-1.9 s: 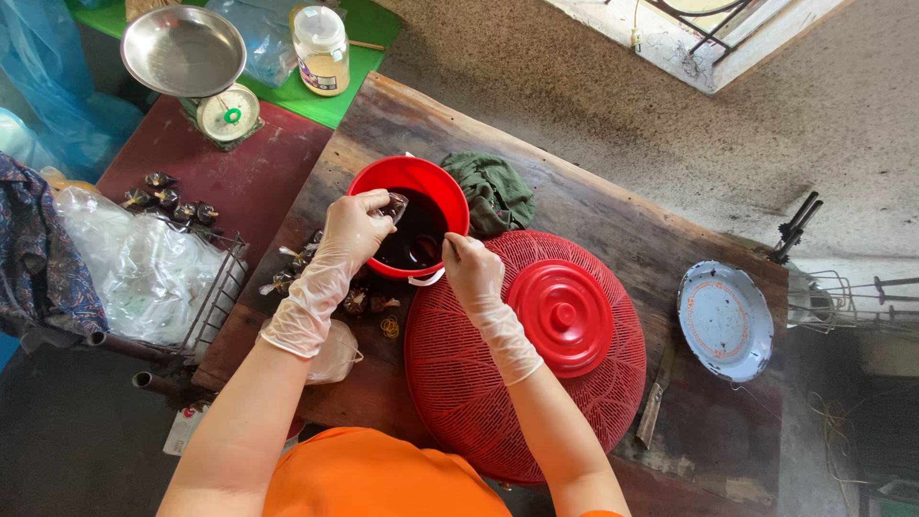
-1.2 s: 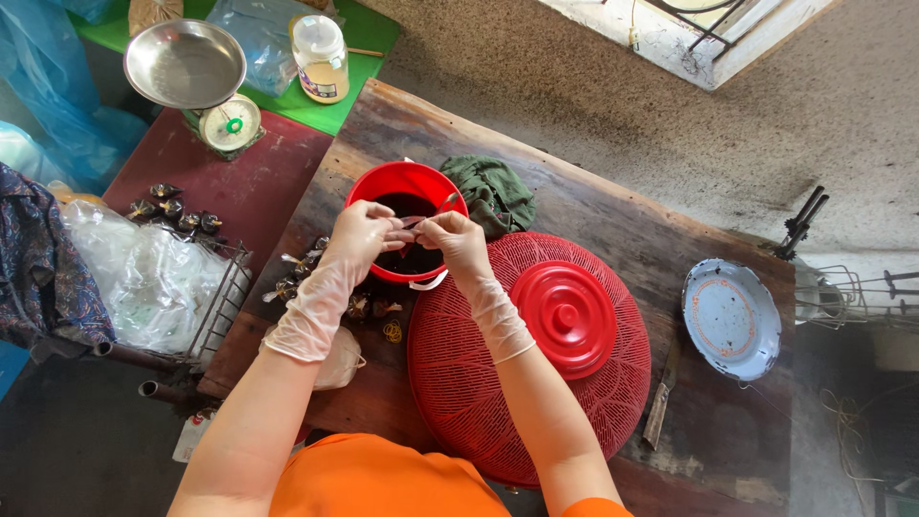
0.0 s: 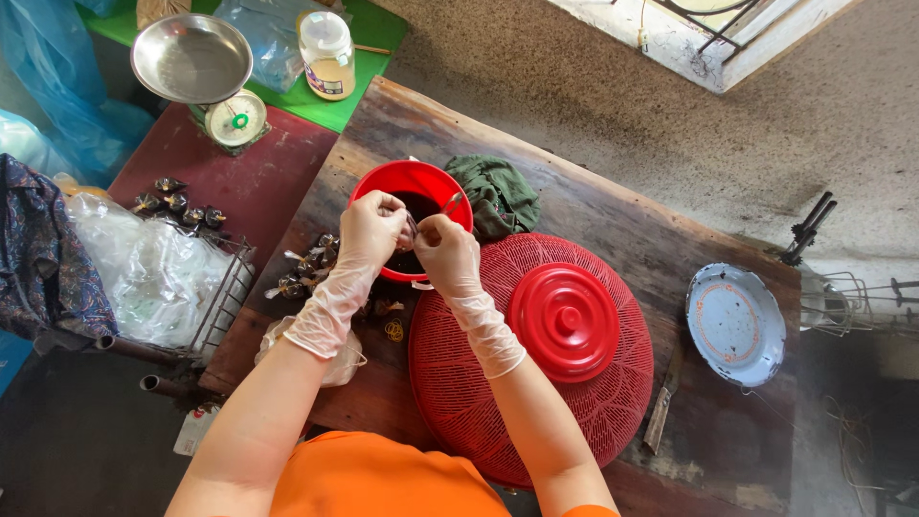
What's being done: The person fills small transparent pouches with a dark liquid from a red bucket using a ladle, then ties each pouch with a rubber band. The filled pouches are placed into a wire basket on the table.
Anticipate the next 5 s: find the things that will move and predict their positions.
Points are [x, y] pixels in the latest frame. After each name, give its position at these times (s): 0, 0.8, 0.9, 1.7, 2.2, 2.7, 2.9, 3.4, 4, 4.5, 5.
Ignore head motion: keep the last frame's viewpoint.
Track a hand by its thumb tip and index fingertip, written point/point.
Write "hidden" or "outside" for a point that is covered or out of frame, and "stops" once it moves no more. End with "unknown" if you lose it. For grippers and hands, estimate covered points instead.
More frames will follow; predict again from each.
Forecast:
small transparent pouch: [408, 234] [416, 236] [415, 234] [423, 233] [421, 245] [409, 229] [404, 236] [444, 214] [482, 171] [508, 177] [495, 159]
green cloth: [497, 194] [497, 194] [497, 194] [497, 194] [497, 194] [497, 194] [497, 194] [497, 194] [499, 192] [522, 172] [491, 198]
left hand: [404, 209]/[405, 210] [400, 229]/[399, 215] [398, 226]/[401, 212] [425, 226]/[419, 215] [439, 234]/[440, 216] [402, 248]/[405, 236] [386, 251]/[391, 244] [423, 228]/[423, 226] [462, 173]/[468, 174] [518, 169]/[521, 165] [492, 148]/[491, 141]
right hand: [419, 234]/[422, 227] [433, 224]/[439, 228] [432, 225]/[436, 223] [436, 221]/[437, 215] [431, 227]/[428, 220] [431, 274]/[425, 269] [407, 316]/[405, 318] [509, 240]/[510, 237] [475, 218]/[470, 207] [522, 186]/[517, 159] [510, 202]/[510, 191]

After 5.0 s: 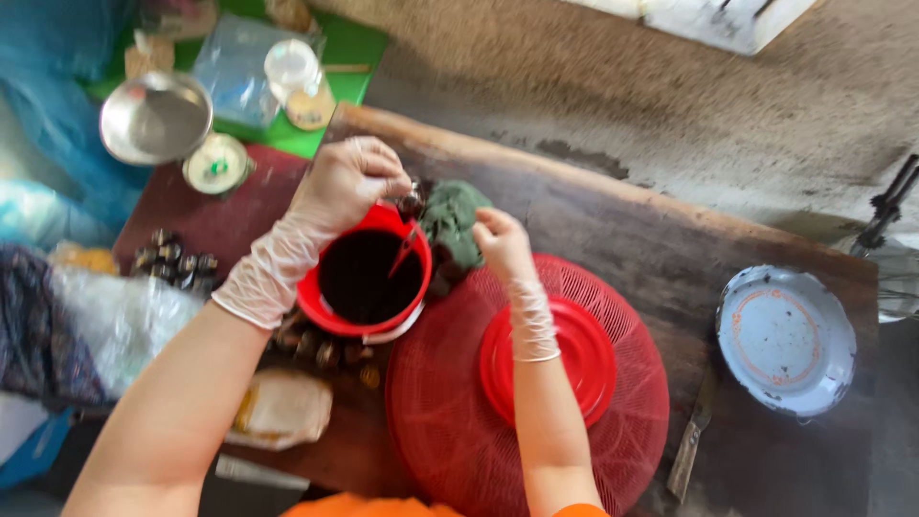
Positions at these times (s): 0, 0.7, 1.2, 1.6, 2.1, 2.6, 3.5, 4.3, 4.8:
small transparent pouch: [411, 201] [268, 299] [270, 309] [316, 323] [351, 340] [380, 321] [486, 242] [413, 252] [385, 274]
yellow rubber band: hidden hidden [366, 352] [364, 293] [362, 289] [402, 300] [458, 245] [417, 245] [388, 259]
left hand: [404, 189]/[403, 181] [273, 281]/[259, 270] [276, 291]/[269, 283] [322, 310]/[317, 295] [345, 322]/[346, 316] [371, 295]/[376, 282] [468, 203]/[458, 212] [405, 235]/[392, 238] [370, 241]/[377, 246]
right hand: [474, 226]/[477, 211] [386, 342]/[390, 344] [366, 348]/[372, 343] [372, 294]/[380, 271] [367, 291]/[359, 267] [437, 294]/[437, 313] [466, 284]/[448, 307] [434, 248]/[431, 255] [403, 262]/[390, 246]

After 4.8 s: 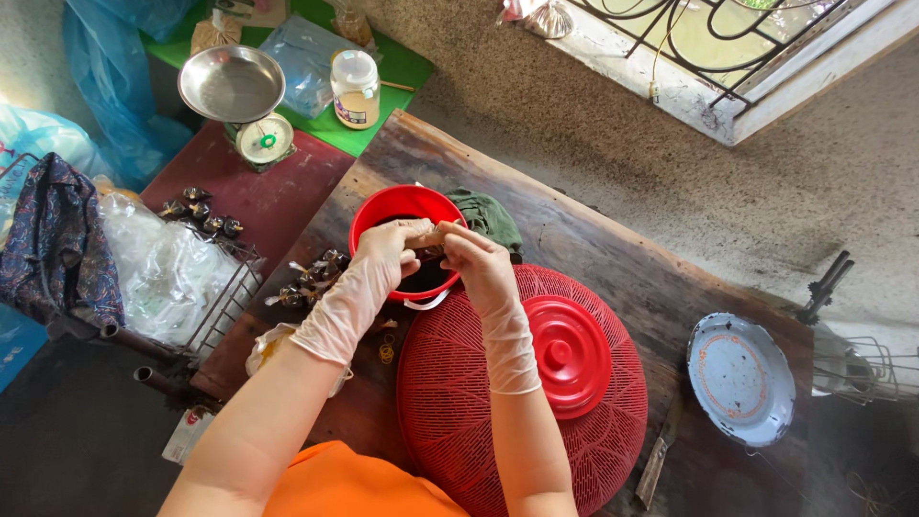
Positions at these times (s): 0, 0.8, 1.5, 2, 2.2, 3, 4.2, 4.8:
small transparent pouch: [429, 248] [431, 253] [424, 254] [407, 251] [390, 267] hidden hidden hidden
small transparent pouch: hidden hidden hidden hidden hidden hidden [300, 345] [321, 293]
left hand: [420, 222]/[424, 228] [417, 229]/[427, 229] [423, 231]/[412, 233] [414, 237]/[398, 228] [405, 248]/[393, 234] [319, 283]/[293, 287] [271, 307]/[279, 306] [319, 318]/[314, 317]
right hand: [453, 237]/[443, 224] [441, 249]/[443, 242] [463, 241]/[449, 235] [417, 239]/[417, 226] [398, 256]/[396, 243] [362, 283]/[362, 287] [321, 353]/[327, 345] [334, 307]/[321, 308]

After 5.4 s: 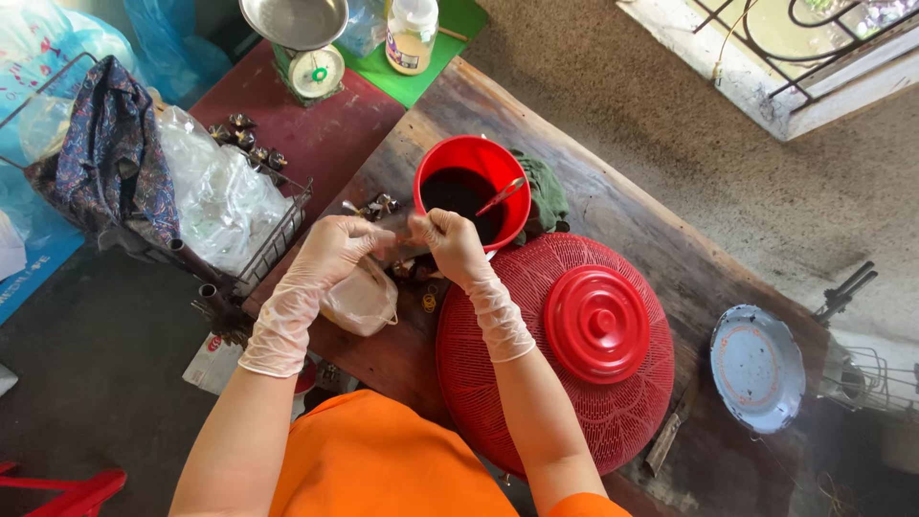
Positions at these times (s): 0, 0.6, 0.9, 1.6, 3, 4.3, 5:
small transparent pouch: [398, 237] [419, 256] [433, 259] [435, 255] [459, 207] [373, 197] [397, 199]
metal ladle: [495, 200] [495, 200] [495, 200] [495, 200] hidden [488, 205] [477, 226]
left hand: [387, 239]/[383, 250] [438, 210]/[437, 209] [449, 205]/[452, 210] [462, 208]/[455, 210] [458, 205]/[462, 196] [368, 184]/[370, 180] [389, 188]/[391, 193]
right hand: [416, 218]/[419, 239] [436, 229]/[442, 205] [458, 220]/[463, 219] [470, 226]/[465, 232] [470, 203]/[490, 184] [501, 204]/[504, 194] [488, 215]/[498, 219]

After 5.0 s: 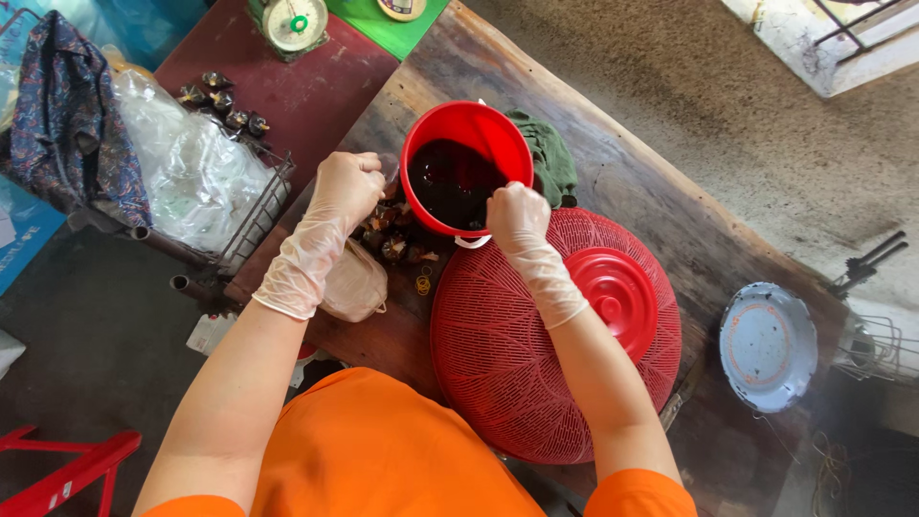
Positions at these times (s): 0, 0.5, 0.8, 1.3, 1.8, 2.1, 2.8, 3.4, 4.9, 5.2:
small transparent pouch: [388, 187] [411, 174] [405, 175] [407, 166] [442, 171] [458, 183] [463, 179] [440, 170] [455, 179] [448, 174]
metal ladle: [478, 210] [492, 171] [484, 179] [498, 199] [535, 210] [555, 206] [552, 212] [505, 197] [547, 212] [556, 192]
left hand: [379, 174]/[381, 180] [409, 190]/[413, 176] [408, 189]/[411, 170] [410, 183]/[415, 158] [442, 182]/[447, 165] [457, 198]/[463, 179] [469, 189]/[463, 176] [430, 169]/[448, 153] [452, 179]/[462, 167] [441, 186]/[456, 166]
right hand: [489, 199]/[501, 203] [497, 199]/[503, 181] [496, 210]/[500, 195] [552, 201]/[541, 197] [600, 210]/[587, 203] [625, 214]/[612, 205] [564, 257]/[575, 240] [504, 225]/[508, 209] [576, 252]/[580, 234] [610, 225]/[599, 212]

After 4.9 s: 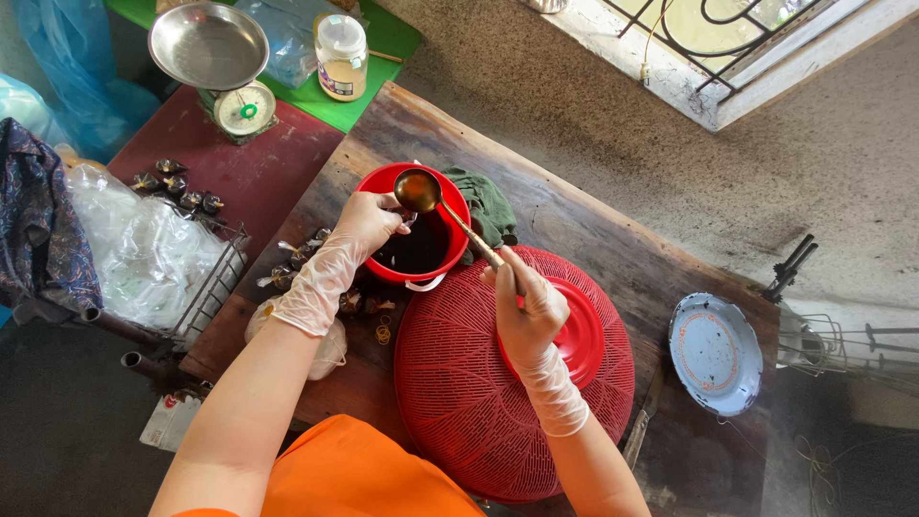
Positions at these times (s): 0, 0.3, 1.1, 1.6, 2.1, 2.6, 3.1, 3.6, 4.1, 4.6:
small transparent pouch: [405, 218] [397, 213] [408, 220] [421, 222] [418, 236] [417, 236] [415, 240] [414, 249] [416, 247] [410, 243]
metal ladle: [457, 221] [478, 211] [469, 215] stops
left hand: [402, 218]/[411, 207] [392, 225]/[403, 206] [402, 229]/[407, 203] [416, 230]/[419, 222] [410, 235]/[404, 233] [419, 241]/[408, 235] [397, 232]/[399, 217] [403, 237]/[397, 235] [405, 236]/[405, 224] [412, 228]/[412, 214]
right hand: [508, 264]/[508, 246] [542, 240]/[532, 230] [422, 231]/[412, 228] [434, 220]/[432, 225] [435, 218]/[431, 223] [438, 221]/[433, 227] [435, 231]/[440, 231] [435, 234]/[431, 227] [437, 228]/[438, 227] [432, 235]/[429, 237]

